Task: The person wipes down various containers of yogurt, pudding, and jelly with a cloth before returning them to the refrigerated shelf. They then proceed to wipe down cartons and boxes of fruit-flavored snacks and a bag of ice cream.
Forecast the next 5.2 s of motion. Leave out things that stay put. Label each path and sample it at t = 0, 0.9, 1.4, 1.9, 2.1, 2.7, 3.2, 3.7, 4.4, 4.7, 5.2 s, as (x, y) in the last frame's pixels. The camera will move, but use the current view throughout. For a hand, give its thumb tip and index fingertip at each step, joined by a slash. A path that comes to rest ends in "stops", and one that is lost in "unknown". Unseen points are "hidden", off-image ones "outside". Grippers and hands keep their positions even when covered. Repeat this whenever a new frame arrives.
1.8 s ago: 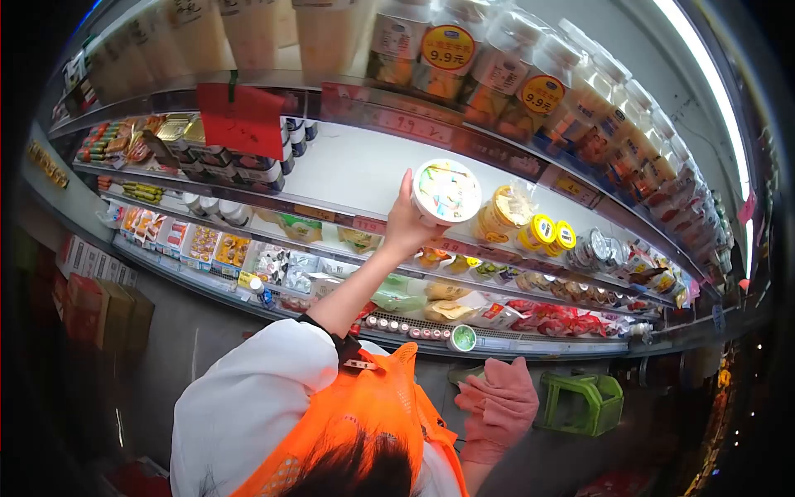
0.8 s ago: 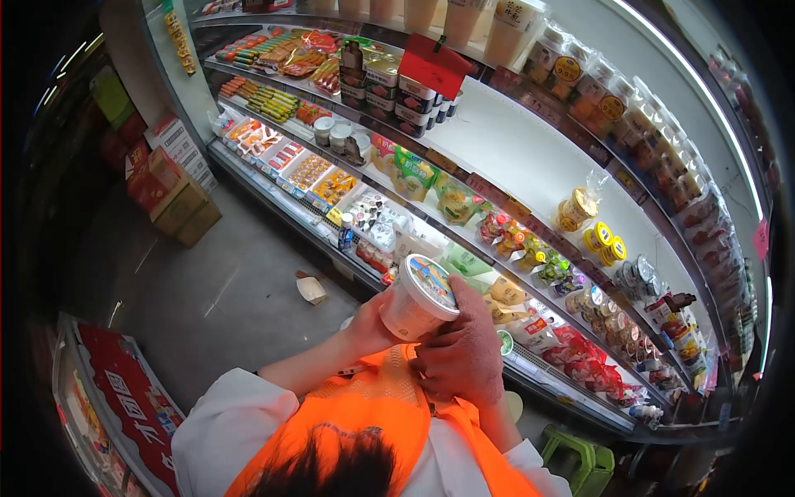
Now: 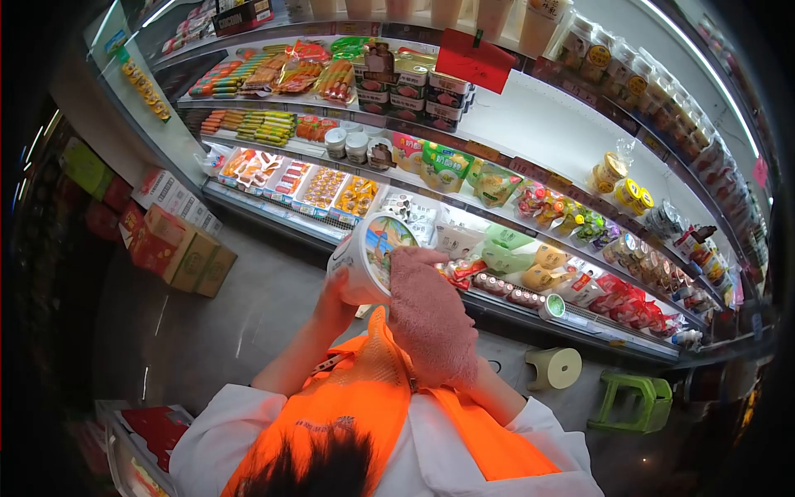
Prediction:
white yogurt tub with beach-picture lid: (370, 258) (363, 293) (375, 313) (382, 296) (363, 279) (378, 292) (359, 247) (392, 287) (398, 297) (393, 267) (376, 287)
pink cloth: (430, 317) (425, 310) (462, 321) (471, 302) (453, 319) (471, 306) (407, 317) (460, 298) (478, 306) (438, 317) (438, 320)
left hand: (342, 267)/(362, 242) (365, 315)/(373, 258) (355, 288)/(390, 276) (365, 274)/(391, 262) (369, 299)/(364, 244) (354, 276)/(395, 263) (346, 268)/(370, 224) (372, 248)/(413, 259) (372, 261)/(410, 258) (363, 234)/(408, 234) (367, 254)/(407, 260)
right hand: (399, 329)/(397, 296) (402, 287)/(412, 265) (424, 318)/(439, 297) (466, 305)/(442, 305) (437, 269)/(438, 284) (458, 333)/(445, 320) (371, 312)/(407, 268) (445, 330)/(449, 299) (451, 337)/(460, 306) (411, 322)/(427, 303) (411, 307)/(430, 280)

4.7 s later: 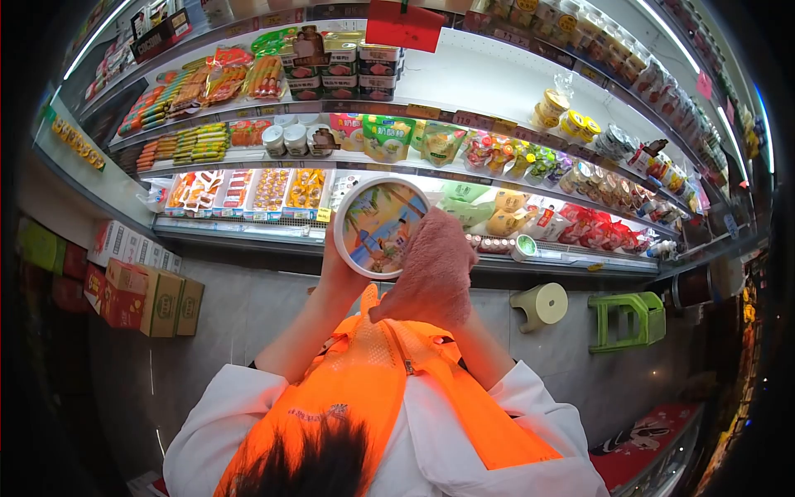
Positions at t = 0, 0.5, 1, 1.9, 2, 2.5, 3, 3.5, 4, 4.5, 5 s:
white yogurt tub with beach-picture lid: (383, 229) (368, 255) (403, 250) (466, 255) (496, 244) (542, 263) (529, 255) (551, 244) stops
pink cloth: (432, 273) (434, 276) (427, 299) (544, 269) (567, 259) (647, 282) (631, 307) (646, 279) (647, 220) (625, 193) (601, 173)
plastic-wrapped pack of two yellow yogurt cups: (551, 107) (551, 107) (551, 107) (551, 107) (551, 107) (551, 107) (551, 107) (551, 107) (551, 107) (559, 121) (560, 145)
left hand: (336, 212)/(379, 201) (344, 231)/(386, 226) (360, 241)/(379, 236) (497, 239)/(486, 222) (525, 229)/(514, 216) (559, 246)/(557, 246) (542, 248)/(539, 248) (572, 242)/(567, 241) (560, 121)/(536, 94) (561, 129)/(556, 99) (570, 162)/(561, 135)
right hand: (407, 286)/(418, 263) (402, 271)/(414, 239) (423, 246)/(398, 244) (529, 247)/(536, 239) (551, 248)/(557, 239) (640, 277)/(641, 272) (625, 304)/(624, 302) (640, 275)/(638, 273) (639, 218)/(638, 214) (615, 192)/(617, 181) (587, 189)/(584, 170)

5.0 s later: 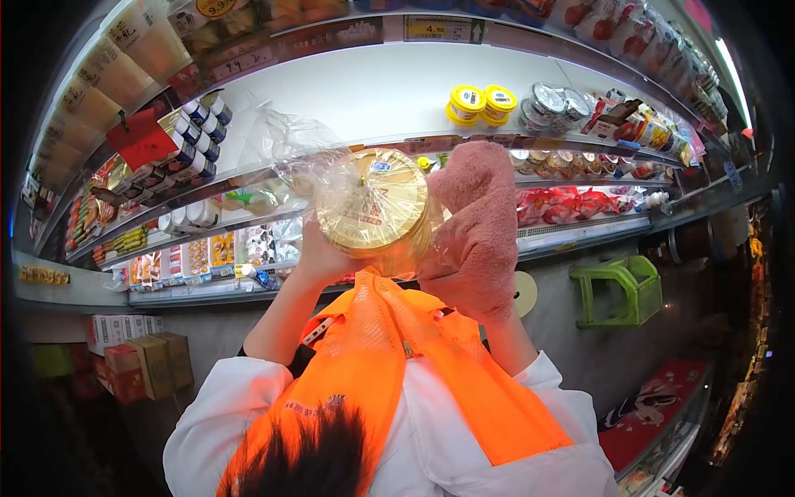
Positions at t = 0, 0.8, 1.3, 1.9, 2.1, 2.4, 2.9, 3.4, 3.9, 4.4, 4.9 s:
pink cloth: (475, 230) (525, 289) (559, 264) (565, 250) (564, 244) (589, 231) (559, 231) (554, 270) (562, 253) (546, 288) (579, 277)
plastic-wrapped pack of two yellow yogurt cups: (378, 206) (483, 220) (509, 207) (516, 217) (518, 220) (521, 225) (506, 216) (507, 200) (516, 191) (529, 213) (535, 232)
left hand: (385, 247)/(366, 196) (505, 248)/(487, 183) (526, 231)/(523, 184) (528, 257)/(536, 214) (526, 259)/(536, 217) (523, 245)/(528, 201) (513, 196)/(497, 177) (498, 175)/(495, 162) (531, 192)/(488, 150) (564, 228)/(519, 157) (562, 239)/(523, 172)
right hand: (440, 271)/(434, 237) (492, 299)/(487, 284) (525, 268)/(530, 248) (544, 230)/(542, 208) (538, 238)/(533, 214) (575, 223)/(587, 196) (552, 190)/(558, 170) (538, 236)/(517, 201) (531, 232)/(555, 195) (504, 293)/(517, 228) (541, 281)/(563, 201)

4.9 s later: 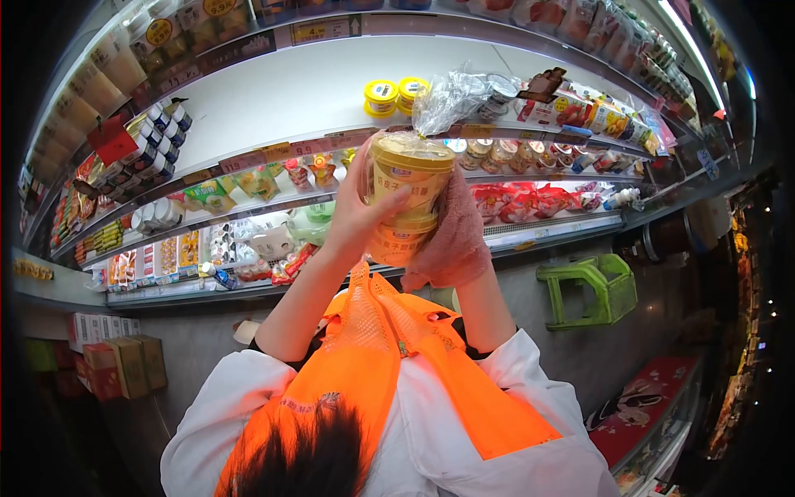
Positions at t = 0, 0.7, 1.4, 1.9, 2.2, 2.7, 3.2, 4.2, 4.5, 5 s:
pink cloth: (452, 239) (420, 274) (320, 246) (295, 269) (297, 262) (400, 268) (487, 235) (440, 195) (447, 194) (446, 188)
plastic-wrapped pack of two yellow yogurt cups: (406, 196) (382, 229) (214, 259) (225, 246) (223, 231) hidden hidden (236, 231) stops
small pudding cup with yellow lid: (381, 93) (381, 93) (381, 93) (381, 93) (381, 93) (381, 93) (371, 98) (395, 187) (399, 168) (407, 163)
left hand: (412, 192)/(384, 138) (385, 259)/(366, 192) (225, 262)/(213, 277) (233, 251)/(214, 252) (234, 246)/(230, 244) (336, 129)/(326, 98) (387, 109)/(363, 83) (410, 206)/(402, 161) (416, 185)/(400, 145) (415, 176)/(404, 134)
right hand: (399, 240)/(426, 160) (380, 260)/(376, 225) (307, 250)/(303, 242) (280, 272)/(288, 263) (278, 268)/(291, 261) (376, 269)/(385, 256) (469, 244)/(459, 217) (413, 181)/(413, 166) (422, 185)/(418, 168) (416, 179)/(420, 160)

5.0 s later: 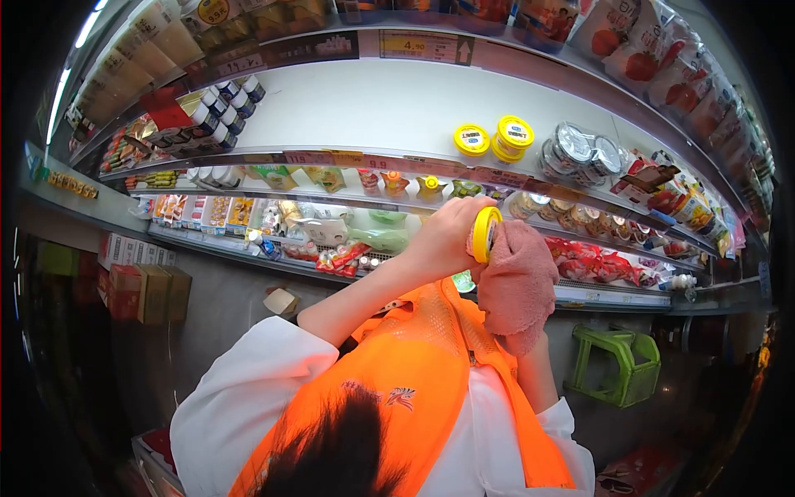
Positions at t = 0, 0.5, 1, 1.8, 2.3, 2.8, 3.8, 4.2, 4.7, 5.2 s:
pink cloth: (517, 283) (489, 268) (498, 257) (492, 260) (548, 276) (535, 284) (545, 260) (504, 268) (534, 254) (515, 276)
small pudding cup with yellow lid: (484, 235) (472, 217) (468, 226) (471, 228) (474, 229) (490, 257) (468, 203) (481, 219) (470, 225) (470, 231)
left hand: (489, 252)/(492, 203) (480, 242)/(484, 202) (477, 243)/(481, 194) (486, 260)/(490, 215) (487, 263)/(471, 182) (490, 274)/(509, 229) (453, 197)/(475, 186) (473, 219)/(479, 210) (450, 200)/(486, 210) (459, 206)/(486, 214)
right hand: (489, 261)/(500, 242) (456, 254)/(473, 229) (467, 268)/(472, 216) (469, 258)/(463, 234) (518, 255)/(530, 224) (490, 284)/(510, 240) (509, 258)/(512, 250) (474, 254)/(494, 215) (486, 265)/(506, 239) (485, 250)/(501, 220)

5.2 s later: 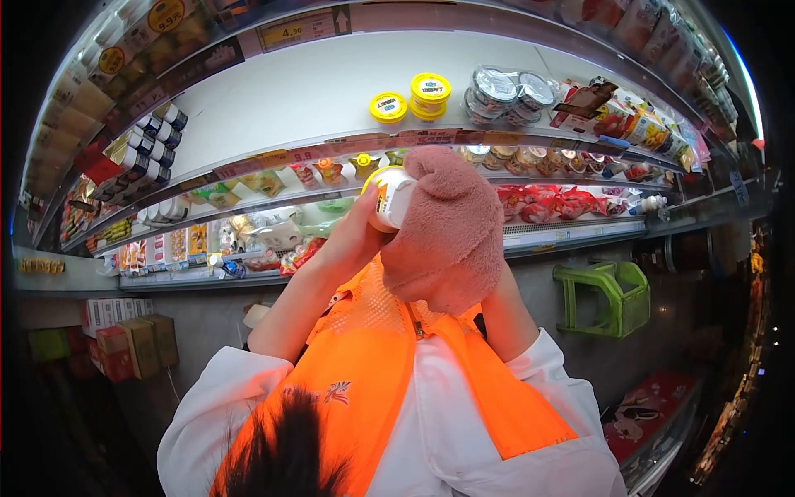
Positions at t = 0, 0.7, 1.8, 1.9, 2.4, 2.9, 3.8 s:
pink cloth: (445, 231) (441, 241) (405, 225) (385, 237) (310, 239) (258, 262) (265, 297)
small pudding cup with yellow lid: (390, 198) (399, 208) (369, 204) (353, 210) (294, 240) (217, 248) (246, 196)
left hand: (370, 175)/(406, 175) (415, 230)/(392, 169) (362, 208)/(386, 202) (336, 201)/(380, 202) (311, 257)/(280, 220) (228, 258)/(203, 233) (246, 204)/(244, 193)
right hand: (405, 213)/(415, 178) (387, 237)/(402, 179) (373, 230)/(380, 216) (365, 235)/(367, 216) (284, 246)/(281, 221) (240, 265)/(244, 250) (267, 289)/(267, 276)

